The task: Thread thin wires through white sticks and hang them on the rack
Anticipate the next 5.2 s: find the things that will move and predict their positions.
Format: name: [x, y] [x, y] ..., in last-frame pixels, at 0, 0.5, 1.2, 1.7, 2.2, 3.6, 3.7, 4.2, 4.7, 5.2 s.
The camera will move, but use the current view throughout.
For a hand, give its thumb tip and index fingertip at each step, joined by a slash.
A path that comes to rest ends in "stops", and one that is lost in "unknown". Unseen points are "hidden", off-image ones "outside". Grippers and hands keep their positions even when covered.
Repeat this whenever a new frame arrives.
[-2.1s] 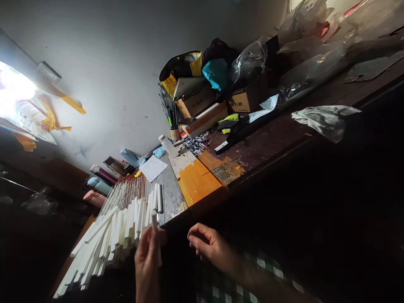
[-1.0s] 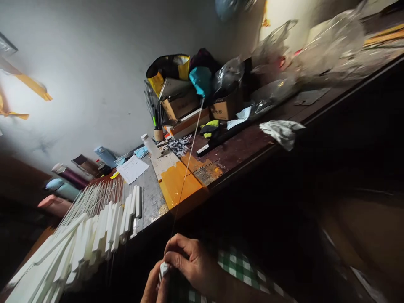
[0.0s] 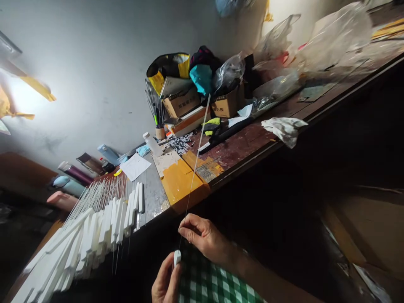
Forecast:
white foam stick: [177, 259] [178, 261] [168, 271] [156, 265] [115, 235] hidden hidden [124, 208] stops
white foam stick: hidden hidden hidden hidden hidden [136, 179] [127, 179] [134, 260] [158, 279] [163, 278]
thin wire: [196, 164] [179, 213] [162, 228] [117, 225] [102, 191] hidden hidden hidden hidden hidden
thin wire: hidden hidden hidden hidden hidden hidden hidden [157, 228] [162, 234] [179, 160]
left hand: [180, 264]/[175, 256] [179, 264]/[178, 254] [168, 256]/[168, 248] [142, 246]/[143, 245] [114, 206]/[112, 210] [139, 180]/[139, 183] [130, 179]/[132, 181] [132, 266]/[133, 254] [158, 279]/[158, 269] [162, 280]/[161, 269]
right hand: [179, 230]/[181, 238] [176, 242]/[182, 251] [175, 244]/[174, 246] [180, 296]/[183, 297] [168, 267]/[165, 273] [157, 215]/[154, 210] [153, 218]/[151, 212] [162, 240]/[158, 230] [160, 260]/[162, 263] [161, 266]/[160, 271]

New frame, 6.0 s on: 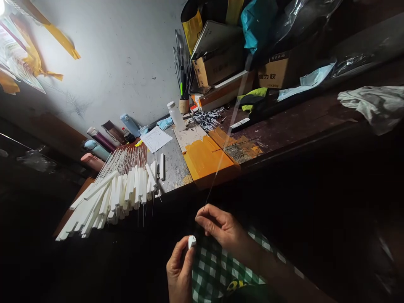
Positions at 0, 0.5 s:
thin wire: [226, 143] [201, 152]

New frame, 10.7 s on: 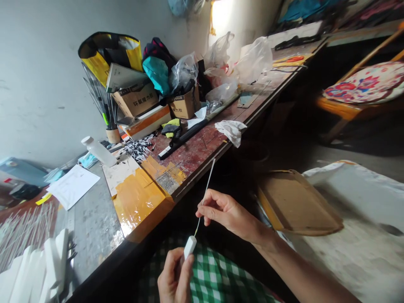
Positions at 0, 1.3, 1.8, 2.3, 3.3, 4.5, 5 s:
white foam stick: [189, 248] [188, 250] hidden hidden [145, 267] hidden [152, 255]
thin wire: [205, 195] [202, 204] hidden hidden [159, 222] hidden [195, 248]
right hand: [198, 208]/[203, 211] [189, 225]/[196, 230] [164, 178]/[160, 177] [160, 199]/[154, 203] [176, 262]/[169, 270] [178, 193]/[179, 196] [200, 242]/[209, 260]

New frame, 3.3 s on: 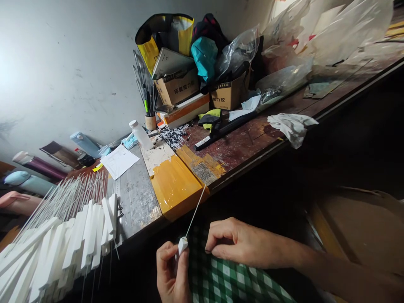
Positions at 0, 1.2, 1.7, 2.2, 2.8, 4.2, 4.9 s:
white foam stick: [182, 247] hidden [189, 238] [221, 257] [240, 246] [216, 241] [225, 221]
thin wire: [196, 210] hidden [238, 247] [272, 277] [250, 199] [189, 194] [182, 185]
right hand: [217, 253]/[209, 258] [232, 186]/[231, 189] [247, 243]/[255, 264] [284, 284]/outside [247, 211]/[235, 212] [242, 221]/[235, 220] [266, 250]/[263, 260]

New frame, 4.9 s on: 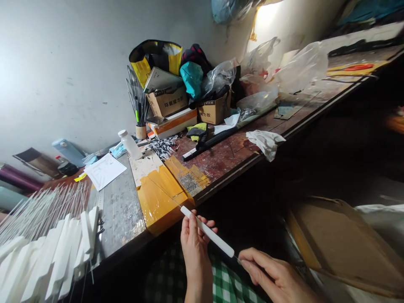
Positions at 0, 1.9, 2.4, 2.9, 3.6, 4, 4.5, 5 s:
white foam stick: [207, 231] [208, 240] [203, 242] [193, 247] [213, 254] stops
thin wire: [167, 195] [165, 199] [163, 195] [193, 293] [237, 219] [236, 215] [233, 224] [227, 224]
left hand: [192, 213]/[196, 214] [190, 216]/[197, 217] [186, 216]/[194, 217] [185, 219]/[203, 221] [215, 260]/[216, 257] [214, 259]/[213, 250] [213, 258]/[212, 251] [214, 255]/[216, 250]

